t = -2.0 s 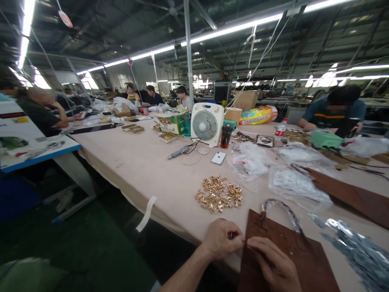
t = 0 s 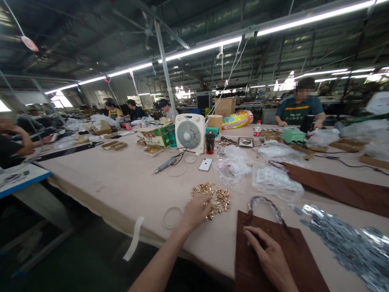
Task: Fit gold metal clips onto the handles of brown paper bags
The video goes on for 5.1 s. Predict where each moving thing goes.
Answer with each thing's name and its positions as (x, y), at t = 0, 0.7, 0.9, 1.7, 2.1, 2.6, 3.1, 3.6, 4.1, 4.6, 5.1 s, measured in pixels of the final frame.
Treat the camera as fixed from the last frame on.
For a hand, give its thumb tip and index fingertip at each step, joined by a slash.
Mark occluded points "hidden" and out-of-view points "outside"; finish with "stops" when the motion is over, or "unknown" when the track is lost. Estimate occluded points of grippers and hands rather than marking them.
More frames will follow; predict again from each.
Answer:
gold metal clasp: hidden hidden hidden (214, 188) (252, 218) (256, 219) (254, 219) (254, 221) (254, 220) (249, 226) (253, 226)
left hand: (210, 204)/(213, 200) (220, 201)/(219, 199) (220, 201)/(219, 199) (217, 190)/(217, 184) (250, 214)/(248, 212) (260, 224)/(255, 217) (257, 221)/(251, 215) (254, 221)/(251, 216) (255, 222)/(252, 216) (254, 228)/(254, 216) (257, 226)/(260, 218)
right hand: (247, 235)/(245, 229) (248, 233)/(245, 229) (248, 233)/(245, 229) (249, 231)/(246, 228) (268, 225)/(262, 219) (271, 224)/(262, 217) unknown

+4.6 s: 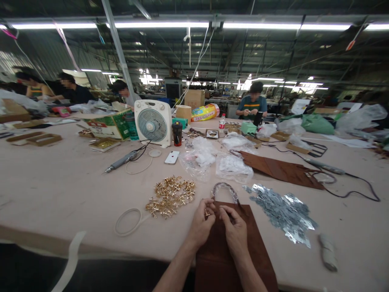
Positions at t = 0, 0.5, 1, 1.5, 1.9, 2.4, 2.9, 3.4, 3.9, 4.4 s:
gold metal clasp: (210, 214) (213, 214) (218, 212) (220, 212) (218, 212) (220, 210) (216, 213) (219, 211) (216, 212) (219, 215)
left hand: (214, 215)/(214, 204) (216, 213)/(219, 204) (218, 216)/(219, 211) (219, 217)/(225, 212) (219, 217)/(223, 209) (219, 216)/(221, 206) (217, 217)/(220, 208) (220, 218)/(219, 208) (218, 217)/(218, 208) (222, 224)/(220, 210)

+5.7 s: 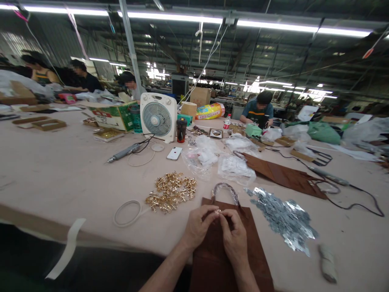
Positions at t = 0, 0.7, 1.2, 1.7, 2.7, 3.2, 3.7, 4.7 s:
gold metal clasp: (218, 212) (217, 211) (216, 213) (219, 218) (221, 214) (219, 214) (221, 214) (238, 210)
left hand: (218, 214)/(219, 209) (217, 214)/(219, 207) (218, 216)/(220, 210) (220, 219)/(222, 214) (219, 215)/(222, 212) (215, 212)/(219, 213) (218, 214)/(223, 214) (206, 209)/(202, 194)
right hand: (222, 215)/(220, 217) (223, 215)/(219, 212) (223, 216)/(219, 214) (225, 214)/(221, 216) (224, 213)/(218, 212) (223, 213)/(218, 218) (225, 212)/(214, 217) (236, 213)/(237, 209)

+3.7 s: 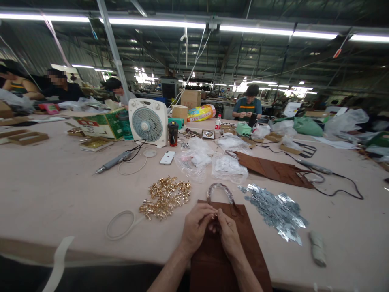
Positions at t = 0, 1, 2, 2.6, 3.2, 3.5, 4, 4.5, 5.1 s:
brown bag with wrapped handle: (222, 247) (224, 251) (224, 236) stops
gold metal clasp: (216, 215) (232, 209) (236, 208) (235, 208) (234, 208) (233, 208) (232, 208) (231, 207) hidden
left hand: (212, 215)/(217, 215) (202, 211)/(196, 197) (211, 202)/(223, 206) (211, 206)/(224, 210) stops
right hand: (219, 212)/(209, 219) (230, 212)/(232, 208) (238, 212)/(238, 207) (238, 213)/(237, 206) (236, 213)/(233, 207) (235, 213)/(233, 206) (234, 212)/(229, 206) (235, 210)/(231, 208) (231, 211)/(227, 208)

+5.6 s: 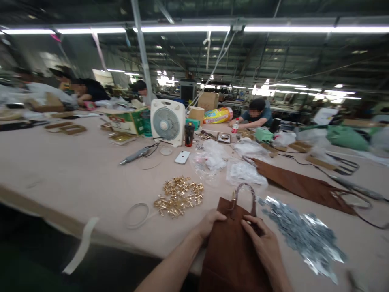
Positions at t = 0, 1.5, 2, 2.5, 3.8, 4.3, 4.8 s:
brown bag with wrapped handle: (232, 247) hidden (239, 228) (243, 243) (243, 268) stops
small gold metal clip: hidden hidden (189, 196) (199, 186) (227, 216) stops
right hand: (243, 222)/(244, 218) (193, 199)/(190, 195) (191, 195)/(191, 200) (199, 185)/(199, 184) (228, 219)/(227, 215) stops

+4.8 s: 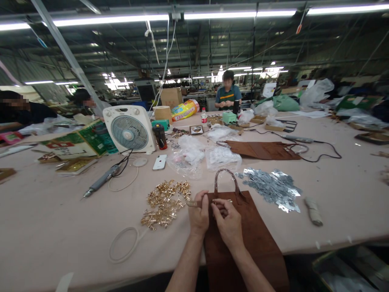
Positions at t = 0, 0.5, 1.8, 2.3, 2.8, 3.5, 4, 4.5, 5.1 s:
brown bag with wrapped handle: (238, 239) (237, 239) hidden hidden (231, 208) (233, 225) (234, 246) stops
small gold metal clip: hidden hidden hidden hidden (175, 191) (176, 192) (243, 202) (247, 203) (252, 204)
right hand: (214, 204)/(214, 201) (211, 206)/(209, 202) (178, 205)/(176, 195) (180, 193)/(177, 189) (175, 191)/(175, 192) (177, 200)/(177, 197) (242, 200)/(239, 202) (248, 209)/(244, 209) (253, 207)/(249, 204)

